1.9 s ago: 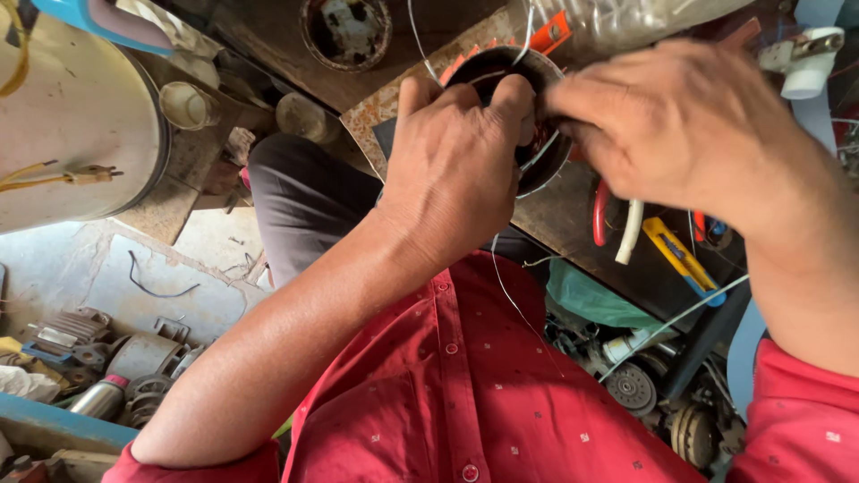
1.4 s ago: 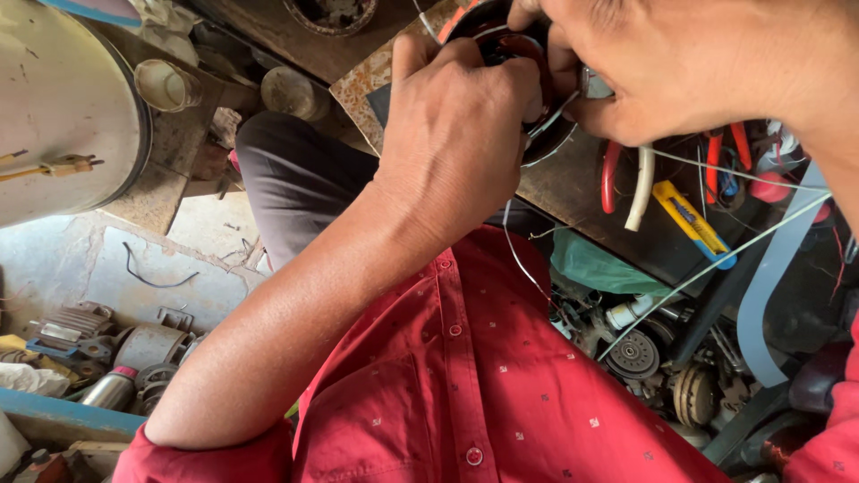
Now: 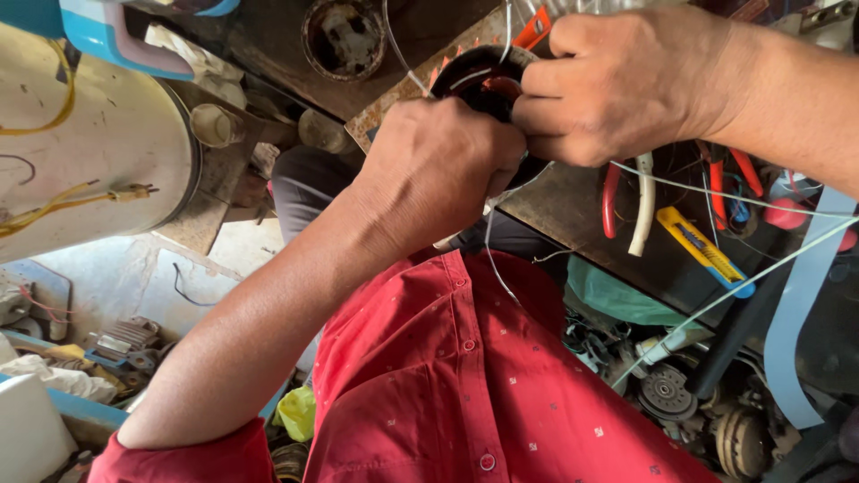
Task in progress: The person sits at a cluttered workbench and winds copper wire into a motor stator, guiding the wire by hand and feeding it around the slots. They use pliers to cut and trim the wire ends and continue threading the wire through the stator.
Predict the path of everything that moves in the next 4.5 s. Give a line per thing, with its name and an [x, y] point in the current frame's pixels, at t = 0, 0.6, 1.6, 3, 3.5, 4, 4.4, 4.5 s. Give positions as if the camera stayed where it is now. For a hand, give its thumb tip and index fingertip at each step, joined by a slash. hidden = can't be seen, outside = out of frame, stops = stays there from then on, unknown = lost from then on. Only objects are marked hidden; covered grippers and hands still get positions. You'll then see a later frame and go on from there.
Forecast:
pliers with red and white handles: [628, 181] [628, 181] [628, 181] [628, 181] [628, 181] [628, 181] [635, 166] [652, 160]
thin tan wire piece: hidden hidden hidden hidden [686, 201] [609, 202] [576, 247] [562, 255]
left hand: [488, 169]/[489, 178] [473, 367]/[466, 310] [556, 292]/[561, 284] [568, 260]/[573, 250] [649, 211]/[659, 191] [565, 220]/[577, 218] [537, 226]/[534, 191] [539, 232]/[538, 195]
right hand: [556, 120]/[570, 112] [777, 149]/[785, 118] [776, 121]/[776, 120] [682, 121]/[676, 121] [794, 264]/[773, 267] [730, 221]/[761, 193] [596, 219]/[628, 217] [616, 209]/[647, 215]

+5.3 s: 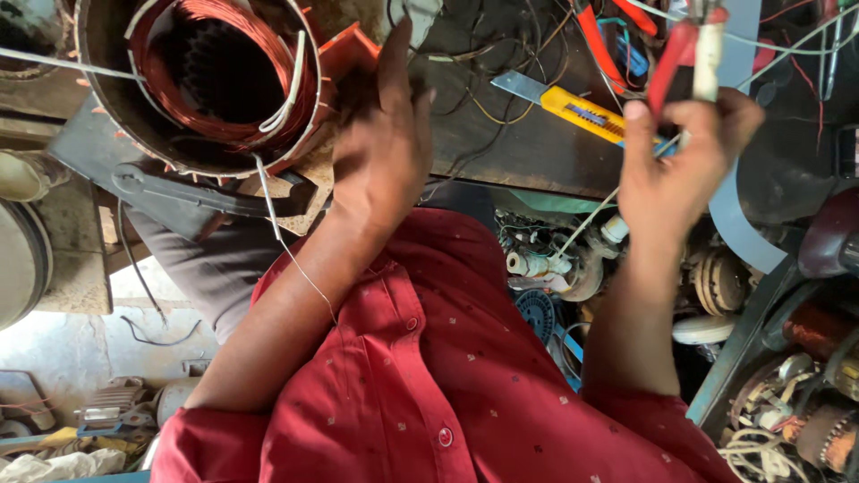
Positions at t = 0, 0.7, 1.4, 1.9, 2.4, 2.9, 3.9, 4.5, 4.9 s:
pliers with red and white handles: [691, 47] [664, 53] stops
dark grey insulated lead wire: [463, 158] [484, 40] outside [603, 39] [537, 128] [534, 119] [504, 162] [478, 180] [572, 168]
left hand: [432, 100]/[394, 44] [464, 146]/[462, 96] [544, 94]/[499, 17] [596, 92]/outside [556, 70]/[565, 23] [489, 81]/[523, 27] [379, 55]/[421, 51] [412, 36]/[450, 24] [570, 155]/[585, 139]
right hand: [634, 122]/[659, 129] [492, 9]/outside outside [603, 90]/[620, 83] [565, 170]/[577, 163] [574, 170]/[595, 170] [571, 206]/[616, 182] [549, 246]/[511, 231] [600, 193]/[578, 191]

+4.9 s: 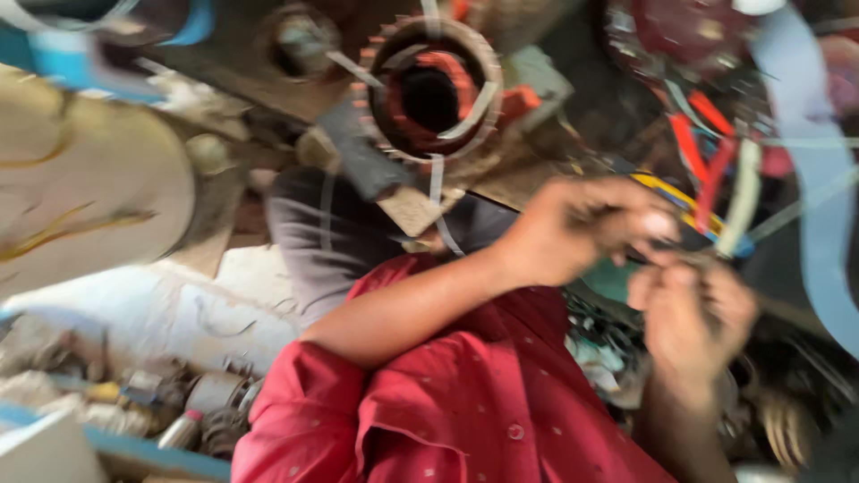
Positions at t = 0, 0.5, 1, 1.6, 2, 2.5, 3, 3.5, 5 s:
pliers with red and white handles: [734, 168] [734, 168] [734, 168] [736, 154] [746, 162] [738, 162] [818, 189] [628, 294] [609, 275]
dark grey insulated lead wire: [651, 248] [600, 256] [603, 209] [575, 227] [592, 244] [561, 247] [565, 240] [561, 218] [573, 252]
left hand: [657, 223]/[672, 216] [620, 220]/[625, 220] [582, 233]/[586, 217] [568, 239]/[572, 223] [579, 260]/[588, 237] [560, 257]/[555, 246] [569, 251]/[570, 233] [588, 260]/[598, 240] [605, 284]/[547, 261]
right hand: [676, 271]/[655, 266] [599, 290]/[576, 290] [670, 164]/[699, 161] [686, 198]/[726, 202] [636, 251]/[647, 227] [715, 207]/[729, 213] [797, 244]/[773, 224] [605, 310]/[608, 289] [591, 319]/[574, 285]

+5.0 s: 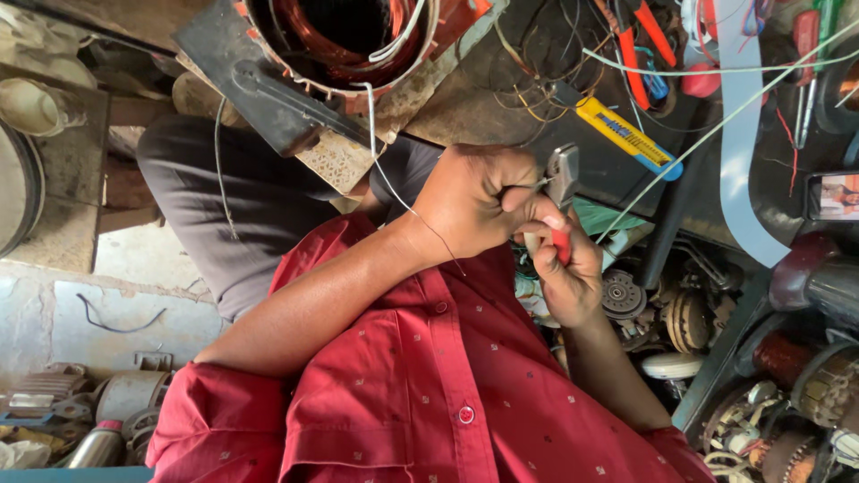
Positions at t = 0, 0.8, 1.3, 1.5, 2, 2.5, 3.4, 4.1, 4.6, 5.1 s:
pliers with red and white handles: [561, 208] [586, 224] [581, 232] [579, 229] [629, 175] [567, 229] [578, 222] [586, 205] [587, 216] [585, 237]
dark grey insulated lead wire: [526, 188] [554, 187] [537, 151] [537, 150] [543, 182] [538, 185] [545, 192] [559, 184] [556, 199] [574, 199]
left hand: [561, 219]/[500, 202] [538, 208]/[561, 173] [517, 239]/[555, 177] [516, 240]/[555, 184] [531, 199]/[549, 167] [520, 208]/[531, 182] [544, 220]/[551, 180] [576, 218]/[529, 194] [583, 222]/[523, 211] [559, 210]/[568, 199]
right hand: [546, 256]/[523, 222] [566, 266]/[555, 224] [558, 268]/[544, 236] [557, 267]/[542, 247] [594, 236]/[566, 222] [549, 264]/[542, 216] [552, 261]/[541, 237] [576, 263]/[553, 243] [559, 271]/[536, 247] [560, 278]/[536, 249]

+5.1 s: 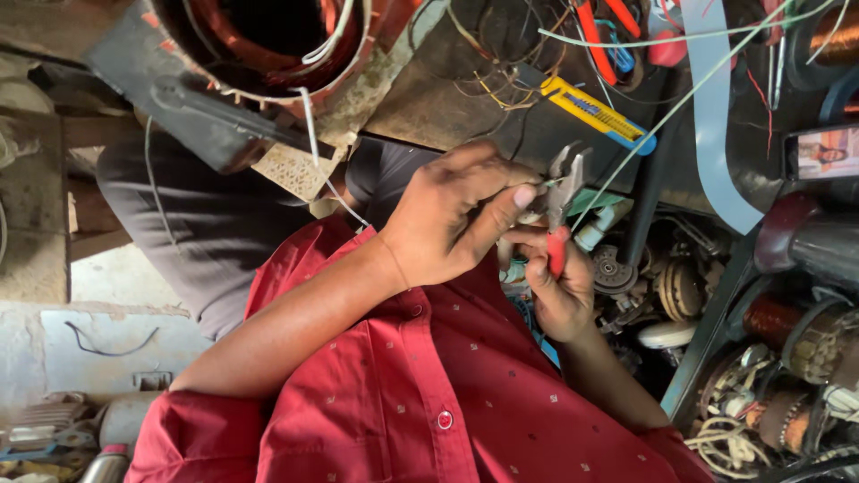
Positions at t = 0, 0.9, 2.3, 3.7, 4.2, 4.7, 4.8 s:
pliers with red and white handles: [558, 221] [581, 197] [541, 228] [535, 206] [552, 214] [608, 199] [583, 202]
dark grey insulated lead wire: [540, 185] [489, 156] [526, 187] [504, 182] [524, 195] [500, 192] [482, 192]
left hand: [526, 198]/[534, 186] [530, 176]/[463, 185] [513, 207]/[529, 169] [527, 202]/[462, 203] [535, 199]/[476, 214] [477, 208]/[483, 227] [460, 206]/[472, 231]
right hand: [538, 265]/[513, 237] [544, 243]/[526, 222] [514, 264]/[507, 256] [522, 253]/[500, 233] [516, 262]/[495, 216] [537, 223]/[556, 196] [519, 216]/[546, 186]

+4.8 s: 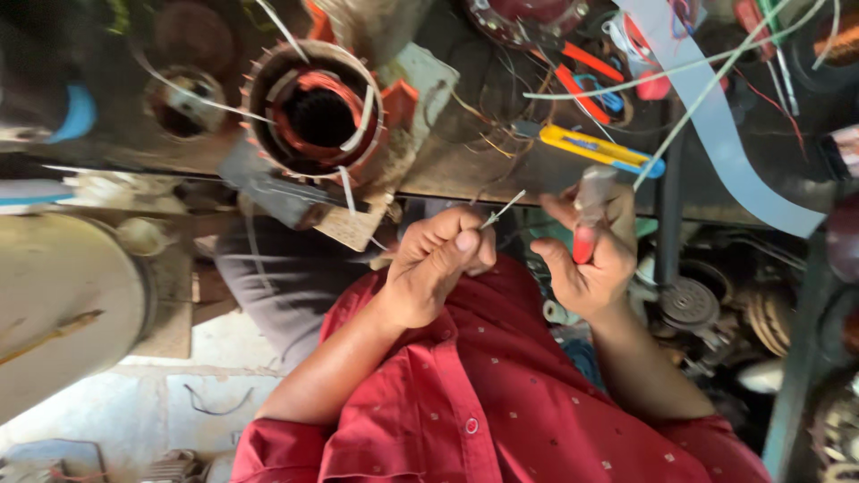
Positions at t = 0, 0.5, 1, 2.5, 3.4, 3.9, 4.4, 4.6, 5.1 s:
pliers with red and white handles: [588, 221] [481, 237] [449, 247] [497, 134] [551, 260] [527, 215] [608, 179] [576, 171] [644, 173]
dark grey insulated lead wire: [489, 221] [380, 265] [310, 291] [450, 243] [509, 245] [495, 185] [501, 214] [501, 229] [500, 201]
left hand: [471, 234]/[487, 256] [319, 257]/[356, 264] [187, 294]/[223, 284] [439, 262]/[437, 255] [513, 271]/[497, 240] [532, 192]/[477, 209] [489, 234]/[497, 236] [485, 241]/[495, 252] [491, 211]/[502, 203]
right hand: [533, 241]/[553, 213] [463, 265]/[471, 250] [426, 307]/[431, 295] [476, 227]/[477, 223] [533, 304]/[524, 274] [537, 266]/[511, 272] [550, 234]/[551, 207] [525, 231]/[523, 213] [587, 214]/[576, 190]

